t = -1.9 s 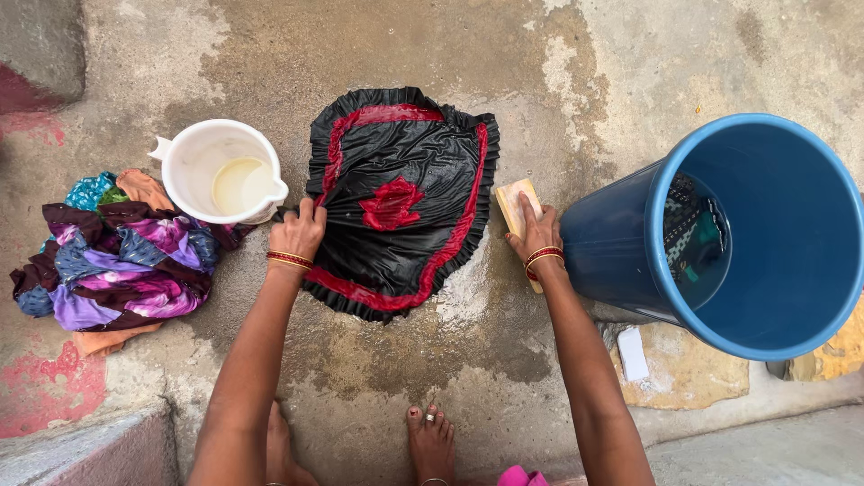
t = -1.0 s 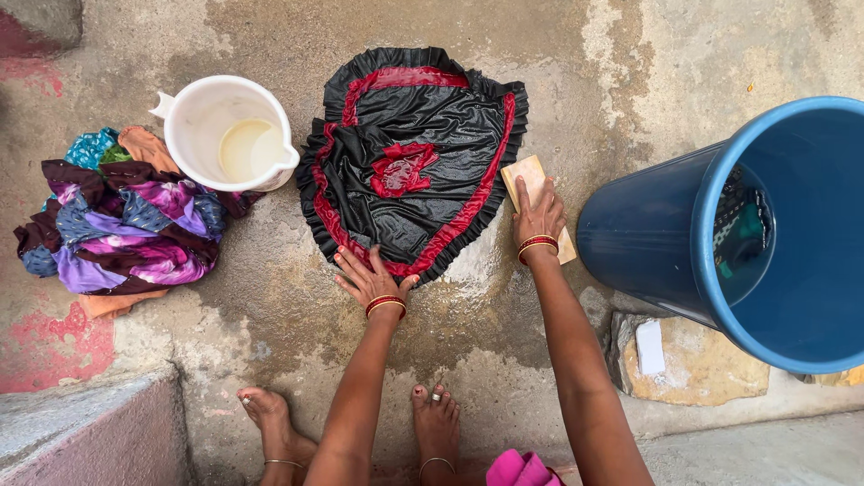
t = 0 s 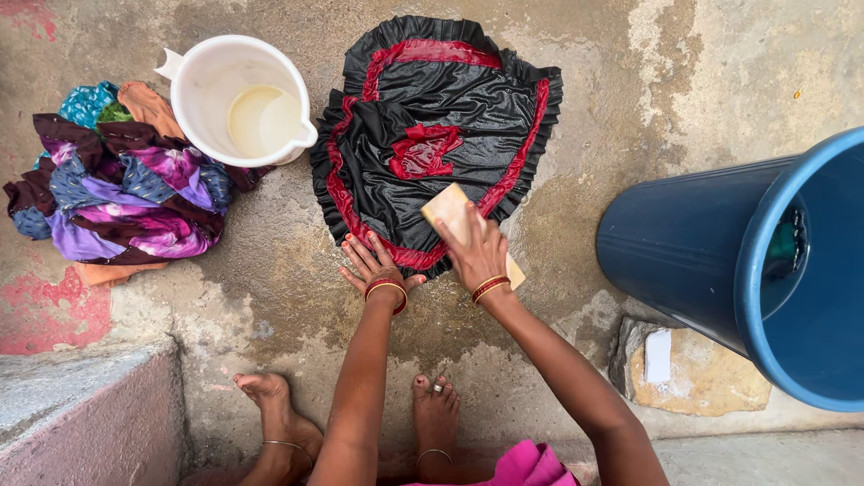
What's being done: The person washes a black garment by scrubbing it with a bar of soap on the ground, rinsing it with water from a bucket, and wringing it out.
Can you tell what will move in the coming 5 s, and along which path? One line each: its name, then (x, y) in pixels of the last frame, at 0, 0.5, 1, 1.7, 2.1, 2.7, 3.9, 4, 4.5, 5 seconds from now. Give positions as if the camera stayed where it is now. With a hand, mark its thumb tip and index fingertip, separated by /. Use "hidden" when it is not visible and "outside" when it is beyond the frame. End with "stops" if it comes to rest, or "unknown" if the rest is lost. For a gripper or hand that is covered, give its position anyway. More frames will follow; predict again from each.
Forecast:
wooden scrub brush: (473, 238) (498, 222) (523, 213) (558, 209) (559, 221) (562, 214) (558, 211) (544, 205) (479, 203) (431, 249)
left hand: (426, 280)/(365, 232) (427, 280)/(367, 235) (428, 281)/(368, 234) (429, 282)/(369, 234) (428, 286)/(367, 238) (430, 288)/(374, 239) (426, 270)/(376, 236) (424, 270)/(368, 224) (420, 277)/(339, 229) (415, 279)/(339, 227)
right hand: (457, 252)/(436, 223) (481, 227)/(464, 196) (501, 220)/(490, 185) (538, 215)/(542, 176) (536, 227)/(542, 190) (545, 256)/(549, 209) (536, 211)/(547, 172) (522, 208)/(534, 170) (468, 220)/(444, 194) (425, 259)/(395, 240)

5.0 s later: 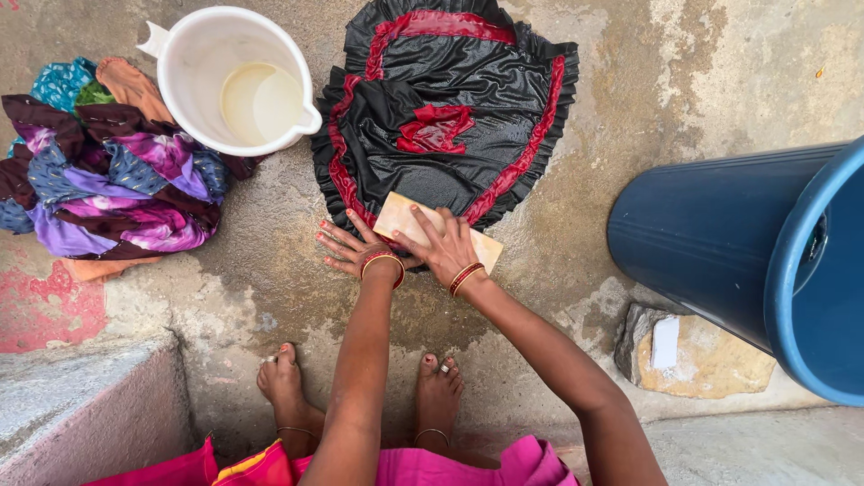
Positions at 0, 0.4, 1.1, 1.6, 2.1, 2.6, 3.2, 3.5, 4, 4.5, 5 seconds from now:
wooden scrub brush: (437, 235) (531, 169) (525, 179) (528, 180) (563, 207) (563, 215) (567, 221) (537, 215) (511, 201) (485, 225) (464, 246)
left hand: (420, 264)/(342, 210) (428, 259)/(343, 211) (427, 255)/(344, 208) (429, 256)/(344, 209) (434, 227)/(383, 195) (476, 235)/(476, 190) (433, 246)/(425, 242) (457, 248)/(411, 213) (436, 259)/(357, 212) (434, 263)/(356, 212) (429, 265)/(352, 213)
right hand: (431, 244)/(400, 225) (506, 179)/(502, 137) (511, 182)/(498, 141) (508, 187)/(498, 148) (539, 217)/(541, 177) (541, 222)/(544, 182) (542, 226)/(548, 185) (519, 221)/(513, 183) (502, 215)/(467, 200) (483, 238)/(440, 230) (456, 261)/(427, 244)

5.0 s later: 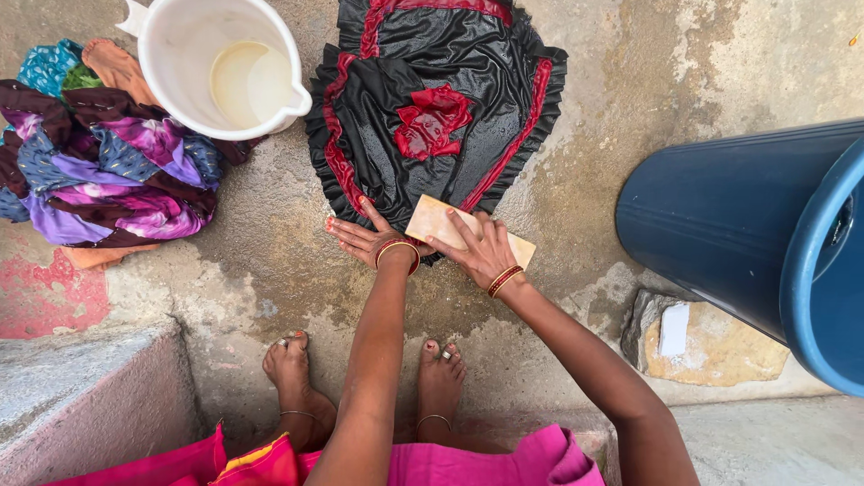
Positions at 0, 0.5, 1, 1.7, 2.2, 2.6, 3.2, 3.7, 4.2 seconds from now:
wooden scrub brush: (470, 232) (486, 206) (526, 180) (558, 159) (584, 193) (583, 194) (580, 207) (544, 215) (557, 157)
left hand: (434, 251)/(355, 199) (440, 248)/(355, 199) (441, 250)/(360, 202) (442, 249)/(358, 199) (453, 240)/(415, 190) (485, 208)/(497, 188) (458, 205)/(456, 203) (425, 239)/(421, 235) (431, 233)/(419, 237)
right hand: (462, 247)/(432, 230) (472, 230)/(447, 203) (506, 193)/(499, 157) (535, 156)/(553, 114) (556, 201)/(569, 159) (557, 204)/(567, 161) (553, 216)/(564, 175) (521, 218)/(530, 177) (535, 159)/(539, 118)

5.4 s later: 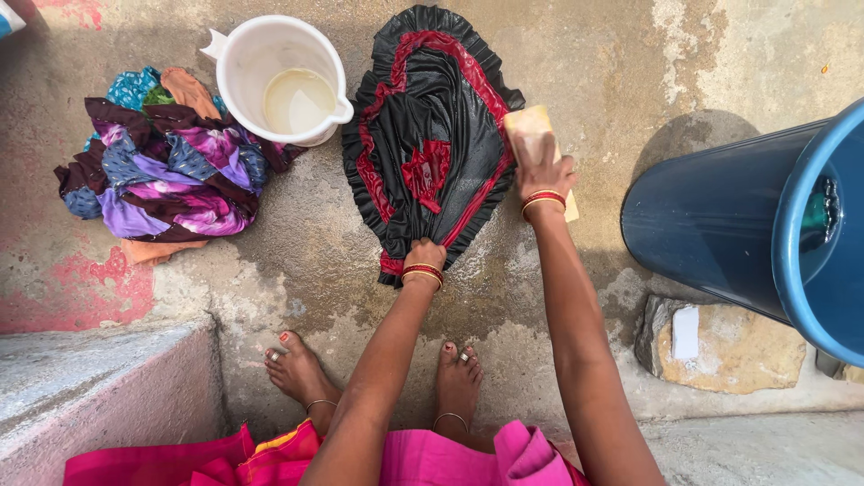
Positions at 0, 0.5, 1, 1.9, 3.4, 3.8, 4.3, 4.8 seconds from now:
black ruffled cloth with red trim: (429, 149) (435, 149) (433, 153) (436, 213) (512, 106) (497, 130) (524, 150) (524, 150)
wooden scrub brush: (540, 165) (610, 200) (608, 198) (608, 198) (608, 198) (608, 198) (606, 198) (523, 149)
white plastic jug: (282, 81) (282, 81) (282, 81) (282, 81) (282, 81) (282, 81) (312, 92) (304, 119)
left hand: (433, 254)/(428, 252) (435, 249)/(428, 254) (428, 260)/(427, 258) (411, 278)/(410, 272) (370, 146)/(392, 124) (369, 147)/(375, 132) (350, 148)/(327, 135) (348, 161)/(319, 151)
right hand: (524, 171)/(517, 137) (574, 182)/(587, 144) (501, 179)/(506, 167) (503, 292)/(510, 275) (502, 232)/(522, 216) (558, 212)/(563, 192) (567, 226)/(608, 213) (495, 193)/(547, 153)

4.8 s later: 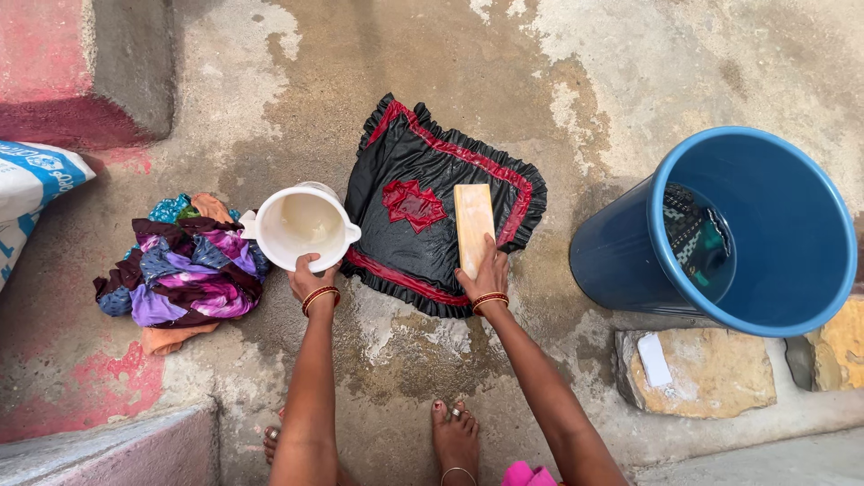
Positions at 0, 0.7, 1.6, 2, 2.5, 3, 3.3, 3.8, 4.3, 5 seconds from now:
wooden scrub brush: (475, 234) (484, 270) (489, 283) (489, 283) (489, 283) (489, 283) (487, 281) (480, 272) (549, 283) (557, 302)
white plastic jug: (302, 228) (377, 229) (394, 203) (448, 203) (387, 210) (460, 203) (427, 189) (310, 211) stops
left hand: (339, 264)/(316, 258) (389, 261)/(379, 270) (415, 229)/(392, 228) (456, 244)/(453, 244) (388, 210)/(378, 212) (396, 198)/(430, 234) (392, 195)/(396, 215) (334, 246)/(313, 234) (447, 315)/(419, 279) (437, 331)/(426, 308)
right hand: (461, 272)/(495, 234) (471, 251)/(472, 245) (456, 187)/(452, 177) (493, 226)/(481, 222) (437, 191)/(423, 192) (530, 237)/(524, 229) (503, 259)/(502, 254) (470, 306)/(479, 261) (548, 317)/(541, 279) (512, 326)/(488, 306)

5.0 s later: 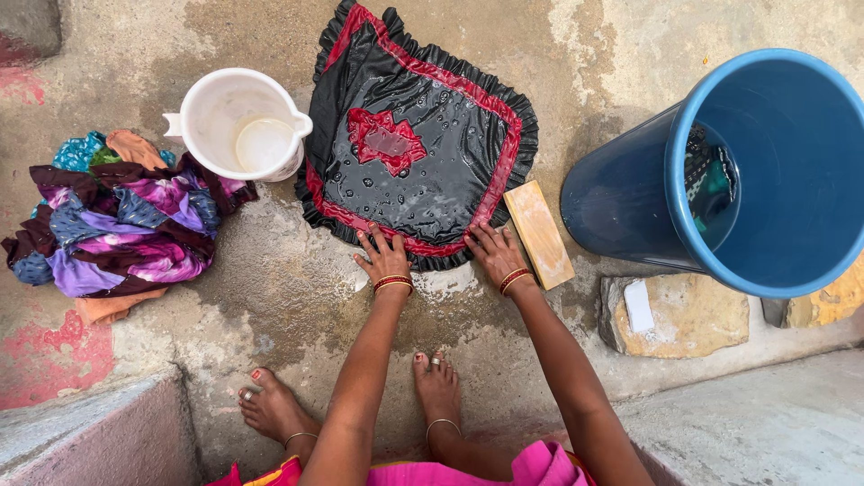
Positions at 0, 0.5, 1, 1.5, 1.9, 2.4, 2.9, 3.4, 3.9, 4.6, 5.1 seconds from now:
black ruffled cloth with red trim: (416, 149) (442, 149) (438, 133) (414, 147) (403, 156) (399, 151) (392, 147) (386, 150) (403, 147) (431, 131) (401, 166)
wooden scrub brush: (539, 235) (545, 232) (426, 257) (475, 243) (522, 228) (452, 232) (445, 247) (498, 231) (526, 229) (525, 227) (517, 227)
left hand: (409, 264)/(396, 241) (411, 265)/(368, 227) (405, 270)/(391, 242) (410, 277)/(396, 235) (409, 283)/(393, 232) (390, 286)/(392, 235) (399, 283)/(392, 234) (404, 285)/(392, 235) (416, 290)/(398, 241) (461, 257)/(468, 241) (408, 262)/(404, 266)
right hand: (490, 259)/(464, 239) (522, 243)/(536, 209) (418, 275)/(407, 245) (458, 254)/(459, 220) (502, 240)/(502, 206) (439, 253)/(427, 222) (441, 261)/(436, 228) (484, 241)/(483, 207) (510, 235)/(512, 201) (508, 237)/(515, 203) (503, 230)/(520, 201)

